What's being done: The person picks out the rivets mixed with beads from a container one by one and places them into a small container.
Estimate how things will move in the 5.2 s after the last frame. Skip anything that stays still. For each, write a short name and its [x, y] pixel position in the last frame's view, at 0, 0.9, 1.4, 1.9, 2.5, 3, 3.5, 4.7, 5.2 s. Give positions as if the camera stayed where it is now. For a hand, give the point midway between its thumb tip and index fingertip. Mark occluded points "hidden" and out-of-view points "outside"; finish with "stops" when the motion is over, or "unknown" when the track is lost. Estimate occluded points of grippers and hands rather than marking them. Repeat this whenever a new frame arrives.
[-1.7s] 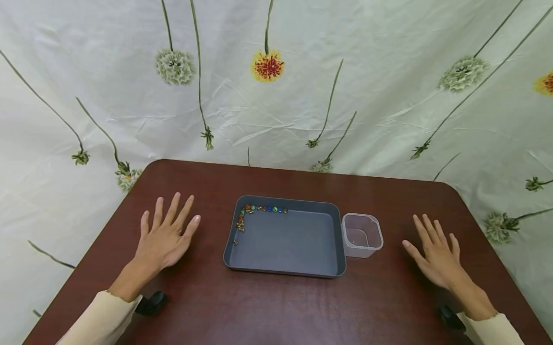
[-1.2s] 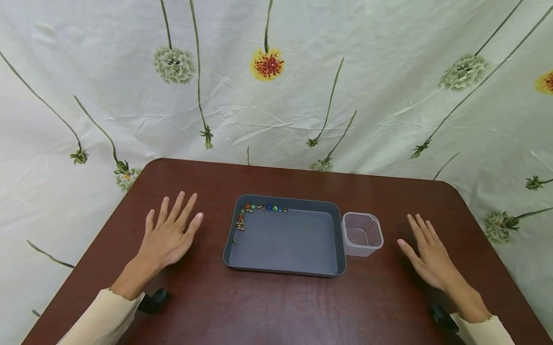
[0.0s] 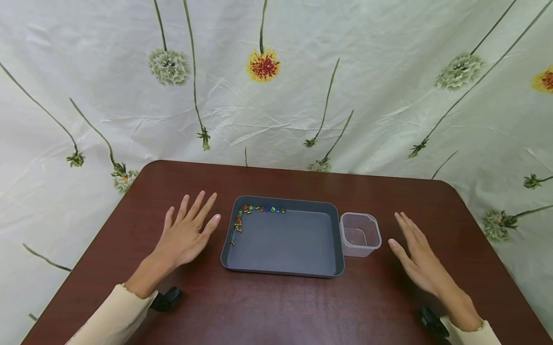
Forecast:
small gold rivet: hidden hidden hidden hidden hidden [244, 228] [243, 228] [245, 223] [259, 219]
left hand: [207, 206] [228, 221] [232, 225] [233, 226] [234, 232] [232, 232] [232, 232] [234, 226] [249, 219]
right hand: [381, 227] [366, 223] [362, 225] stops

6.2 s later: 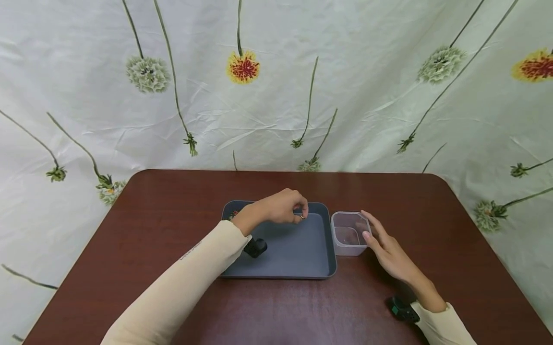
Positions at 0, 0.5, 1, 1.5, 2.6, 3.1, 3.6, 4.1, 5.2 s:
small gold rivet: [302, 218] [329, 220] [341, 225] hidden hidden hidden hidden hidden hidden
left hand: [293, 219] [318, 222] [329, 227] [329, 229] [301, 219] [271, 212] [250, 212] [234, 214] [231, 218]

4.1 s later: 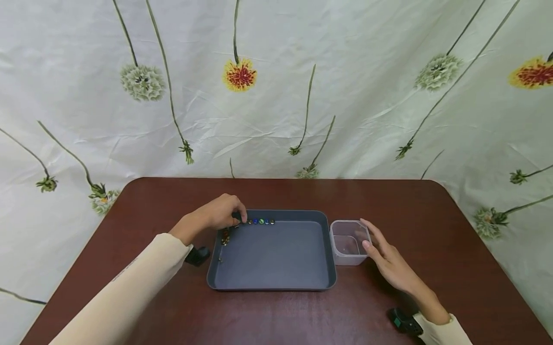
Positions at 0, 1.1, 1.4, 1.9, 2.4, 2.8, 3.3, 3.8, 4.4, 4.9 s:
small gold rivet: hidden hidden hidden hidden hidden hidden [240, 227] [250, 224] [266, 221] [294, 222]
left hand: [231, 222] [228, 226] [228, 227] [227, 228] [227, 228] [225, 228] [231, 228] [240, 224] [258, 221] [285, 223]

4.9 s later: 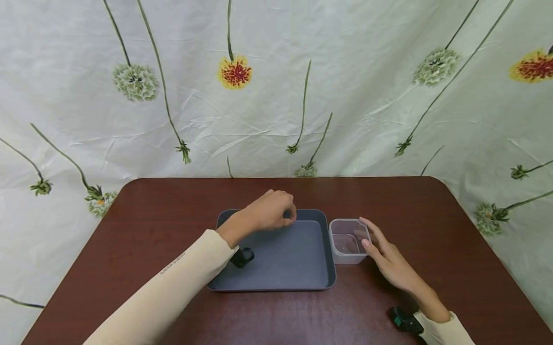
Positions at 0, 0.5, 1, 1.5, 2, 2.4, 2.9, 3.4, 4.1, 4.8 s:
small gold rivet: [293, 221] [312, 220] [334, 226] [337, 236] [340, 247] stops
left hand: [283, 222] [301, 222] [323, 228] [328, 228] [322, 223] [306, 216] [275, 213] [252, 215] [225, 222] [223, 226]

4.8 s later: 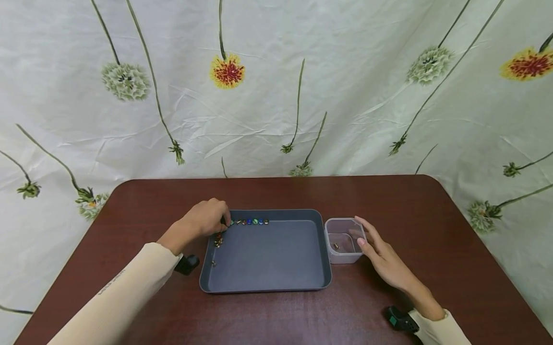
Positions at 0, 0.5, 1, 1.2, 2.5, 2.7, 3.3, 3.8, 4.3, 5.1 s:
small gold rivet: hidden hidden hidden [228, 226] [255, 224] [263, 223] [296, 226] [316, 230] [332, 233] [340, 235]
left hand: [217, 227] [218, 228] [218, 228] [218, 228] [246, 224] [253, 223] [286, 227] [306, 232] [321, 235] [330, 236]

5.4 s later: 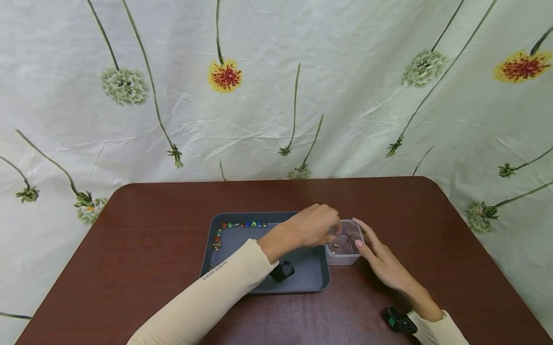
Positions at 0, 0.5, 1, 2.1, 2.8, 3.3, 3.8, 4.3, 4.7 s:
small gold rivet: [236, 225] [236, 225] hidden hidden hidden hidden [241, 227] [251, 227] [265, 227]
left hand: [326, 238] [313, 232] [285, 222] [227, 222] [226, 224] [227, 227] [231, 228] [240, 229] [254, 229]

